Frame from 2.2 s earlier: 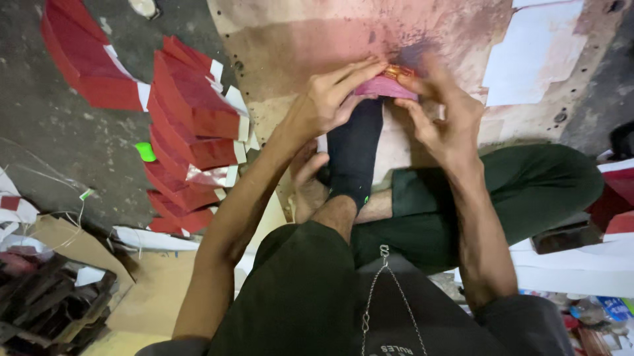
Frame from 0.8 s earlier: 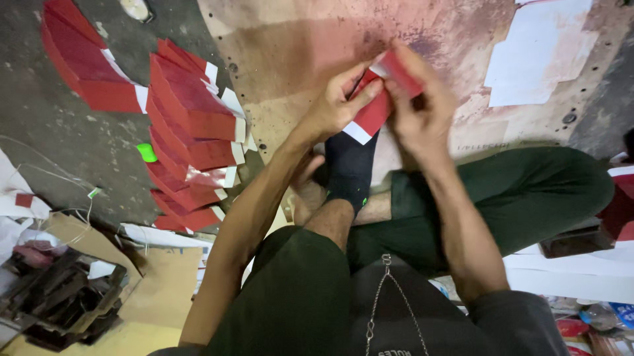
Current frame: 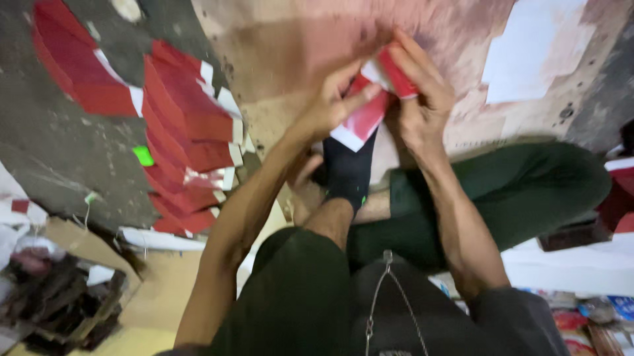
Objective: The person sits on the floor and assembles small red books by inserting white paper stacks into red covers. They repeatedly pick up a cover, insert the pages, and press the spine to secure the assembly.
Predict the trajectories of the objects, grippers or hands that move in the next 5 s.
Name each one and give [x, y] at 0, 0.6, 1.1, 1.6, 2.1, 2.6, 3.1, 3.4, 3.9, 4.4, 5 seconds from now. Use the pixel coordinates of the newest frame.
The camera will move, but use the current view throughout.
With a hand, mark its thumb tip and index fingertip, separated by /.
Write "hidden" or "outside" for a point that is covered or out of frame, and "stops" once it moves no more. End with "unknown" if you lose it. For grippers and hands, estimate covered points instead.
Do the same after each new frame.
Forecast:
stack of red and white paper covers: [374, 94] outside outside outside outside outside outside outside outside outside outside
left hand: [380, 85]/[387, 54] [345, 38]/outside outside outside outside outside outside outside outside outside outside
right hand: [413, 67]/[415, 34] outside outside outside outside outside outside outside outside outside outside

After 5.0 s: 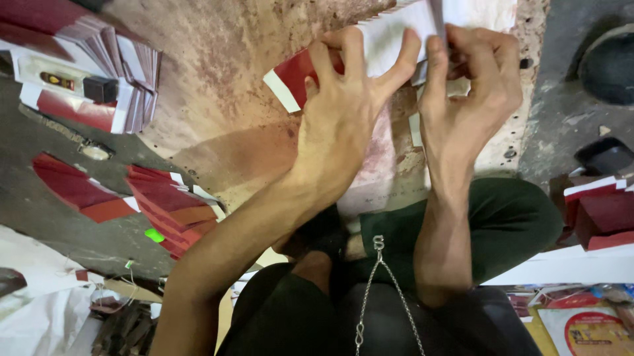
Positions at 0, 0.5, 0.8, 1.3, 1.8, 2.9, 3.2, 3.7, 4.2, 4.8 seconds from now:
stack of red and white paper covers: [365, 51] [370, 50] [369, 47] [364, 56] [367, 68] [349, 82] [374, 77] [365, 65] [346, 64] [364, 73]
round black glue applicator with wooden handle: [610, 65] [610, 65] [610, 65] [568, 71] hidden [398, 58] [483, 34] [464, 111] [407, 19] [438, 91]
left hand: [343, 84]/[417, 25] [355, 89]/[399, 29] [345, 91]/[398, 30] [340, 99]/[329, 53] [332, 112]/[333, 75] [342, 105]/[304, 57] [353, 107]/[320, 55] [346, 104]/[308, 51] [346, 101]/[306, 52] [350, 106]/[319, 57]
right hand: [440, 52]/[449, 38] [443, 47]/[495, 9] [455, 47]/[508, 3] [626, 61]/outside outside [363, 87]/[399, 43] [444, 80]/[479, 36] [419, 115]/[440, 68] [383, 73]/[424, 32] [397, 115]/[430, 78]

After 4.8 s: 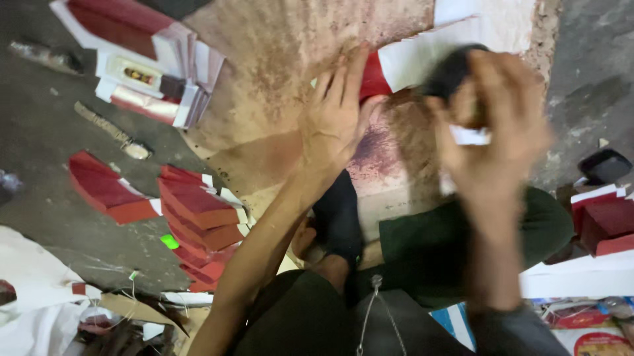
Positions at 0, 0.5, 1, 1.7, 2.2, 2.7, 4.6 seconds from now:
stack of red and white paper covers: [398, 65] [383, 51] [398, 57] [412, 71] [416, 58] [416, 64] [431, 64]
round black glue applicator with wooden handle: [461, 87] [501, 31] [507, 39] hidden hidden hidden hidden
left hand: [381, 96]/[361, 47] [350, 88]/[391, 56] [358, 93]/[380, 47] [383, 99]/[371, 79] [358, 72]/[363, 50] [361, 73]/[368, 48] [403, 60]/[405, 50]
right hand: [430, 97]/[466, 58] [486, 58]/[513, 35] [449, 45]/outside [506, 59]/[592, 12] [598, 47]/outside [472, 84]/[624, 33] outside

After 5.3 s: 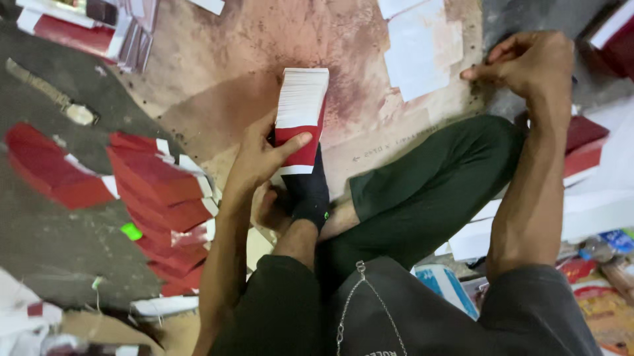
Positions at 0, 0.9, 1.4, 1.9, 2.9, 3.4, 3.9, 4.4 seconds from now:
stack of red and white paper covers: [300, 121] [307, 117] [320, 111] [315, 96] [307, 110] [309, 117] [306, 110] [305, 111]
left hand: [303, 144]/[298, 118] [306, 133]/[298, 109] [300, 134]/[293, 113] [296, 108]/[303, 86] [298, 139]/[300, 108] [314, 147]/[301, 104] [320, 143]/[303, 103] [319, 143]/[301, 105]
right hand: [467, 75]/[490, 75] [319, 122]/[324, 117] [321, 119]/[338, 122] [311, 114]/[324, 111] [334, 85]/[350, 63] [339, 78]/[339, 70] [325, 92]/[332, 68] [335, 81]/[339, 69]

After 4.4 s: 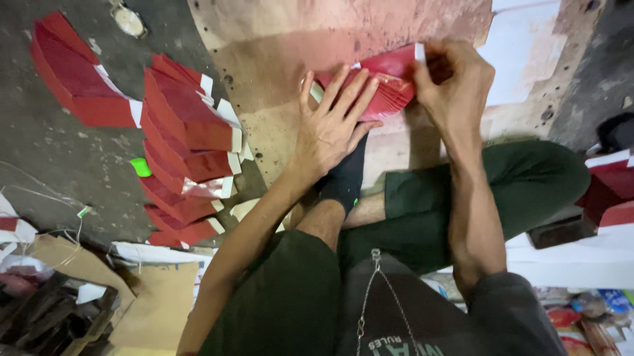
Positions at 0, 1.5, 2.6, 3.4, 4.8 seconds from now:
stack of red and white paper covers: [374, 87] [375, 81] [380, 73] [375, 72] [374, 73]
left hand: [378, 126]/[374, 80] [379, 123]/[376, 78] [385, 116]/[381, 71] [385, 114]/[378, 65] [373, 106]/[370, 64]
right hand: [417, 63]/[425, 51] [406, 70]/[420, 56] [407, 53]/[424, 40] [407, 49]/[419, 35] [397, 51]/[411, 34]

